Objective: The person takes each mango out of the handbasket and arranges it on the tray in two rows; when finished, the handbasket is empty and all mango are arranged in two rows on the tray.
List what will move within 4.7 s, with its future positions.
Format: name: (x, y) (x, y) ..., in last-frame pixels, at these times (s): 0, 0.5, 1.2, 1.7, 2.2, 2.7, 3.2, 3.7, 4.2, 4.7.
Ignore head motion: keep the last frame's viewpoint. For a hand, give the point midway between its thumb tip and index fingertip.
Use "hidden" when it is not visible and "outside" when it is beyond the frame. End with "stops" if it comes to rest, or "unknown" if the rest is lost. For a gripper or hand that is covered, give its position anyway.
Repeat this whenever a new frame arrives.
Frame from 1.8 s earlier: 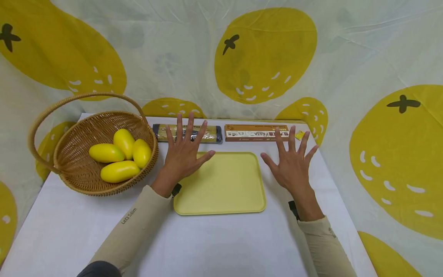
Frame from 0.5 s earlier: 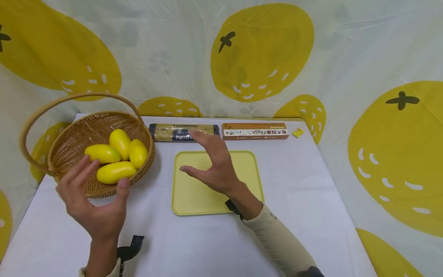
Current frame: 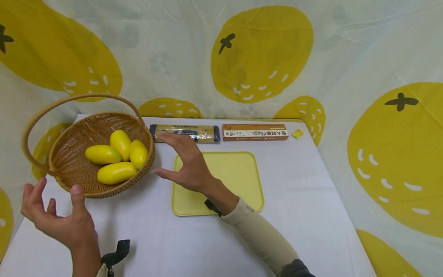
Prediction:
yellow mango: (138, 154) (138, 154) (138, 154) (138, 154) (138, 154) (135, 157) (134, 158) (132, 156) (133, 151) (152, 146)
left hand: (61, 182) (78, 181) stops
right hand: (158, 156) (138, 157) (127, 154) (127, 155) (131, 159) (134, 164) (133, 163) (127, 156) (133, 147) (157, 142)

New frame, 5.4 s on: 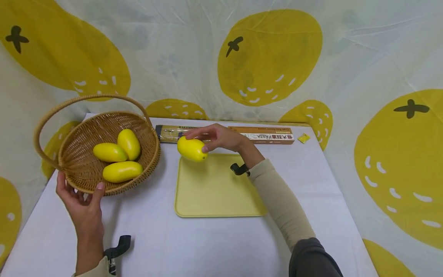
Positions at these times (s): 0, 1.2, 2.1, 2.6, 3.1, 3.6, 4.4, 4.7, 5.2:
yellow mango: (192, 149) (196, 164) stops
right hand: (197, 144) (202, 163) (201, 162) (196, 157) (171, 154) (148, 154) (116, 157) (108, 152) (102, 149)

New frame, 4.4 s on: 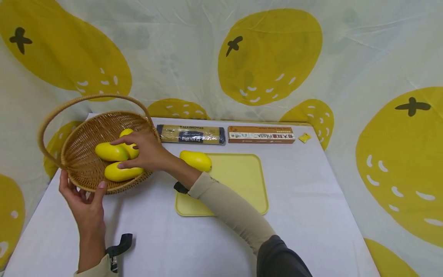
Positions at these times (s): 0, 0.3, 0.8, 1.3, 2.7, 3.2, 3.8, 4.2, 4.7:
yellow mango: (111, 152) (111, 152) (111, 152) (111, 152) (113, 151) (110, 148) (119, 148) (133, 149) (152, 151)
right hand: (117, 156) (110, 150) (104, 148) (104, 149) (112, 150) (111, 149) (125, 146) (141, 146) (162, 149)

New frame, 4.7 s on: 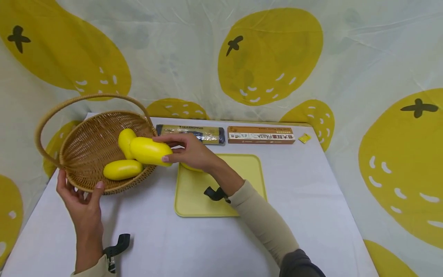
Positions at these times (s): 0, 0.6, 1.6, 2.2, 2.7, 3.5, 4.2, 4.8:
yellow mango: (151, 152) (178, 153) (227, 156) (237, 161) (235, 162) stops
right hand: (161, 150) (189, 151) (238, 155) (249, 159) (247, 160) (248, 151) (212, 151) (179, 153)

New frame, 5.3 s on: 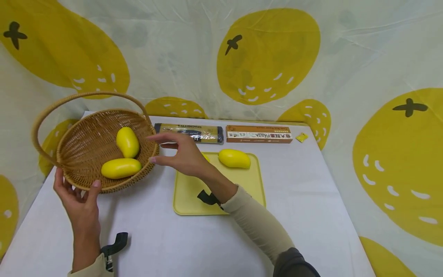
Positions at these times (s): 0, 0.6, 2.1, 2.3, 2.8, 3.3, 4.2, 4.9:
yellow mango: (121, 168) (121, 168) (121, 168) (121, 168) (120, 171) (114, 168) (110, 157) (119, 156)
right hand: (151, 151) (123, 154) (114, 165) (114, 166) (115, 170) (110, 167) (111, 153) (124, 152)

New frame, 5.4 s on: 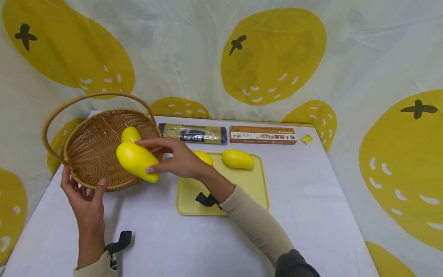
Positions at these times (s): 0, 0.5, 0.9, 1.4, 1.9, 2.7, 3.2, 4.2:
yellow mango: (138, 162) (160, 168) (177, 173) (190, 181) (194, 186) (187, 189) stops
right hand: (144, 157) (166, 164) (183, 170) (196, 178) (198, 183) (193, 178) (167, 164) (119, 142)

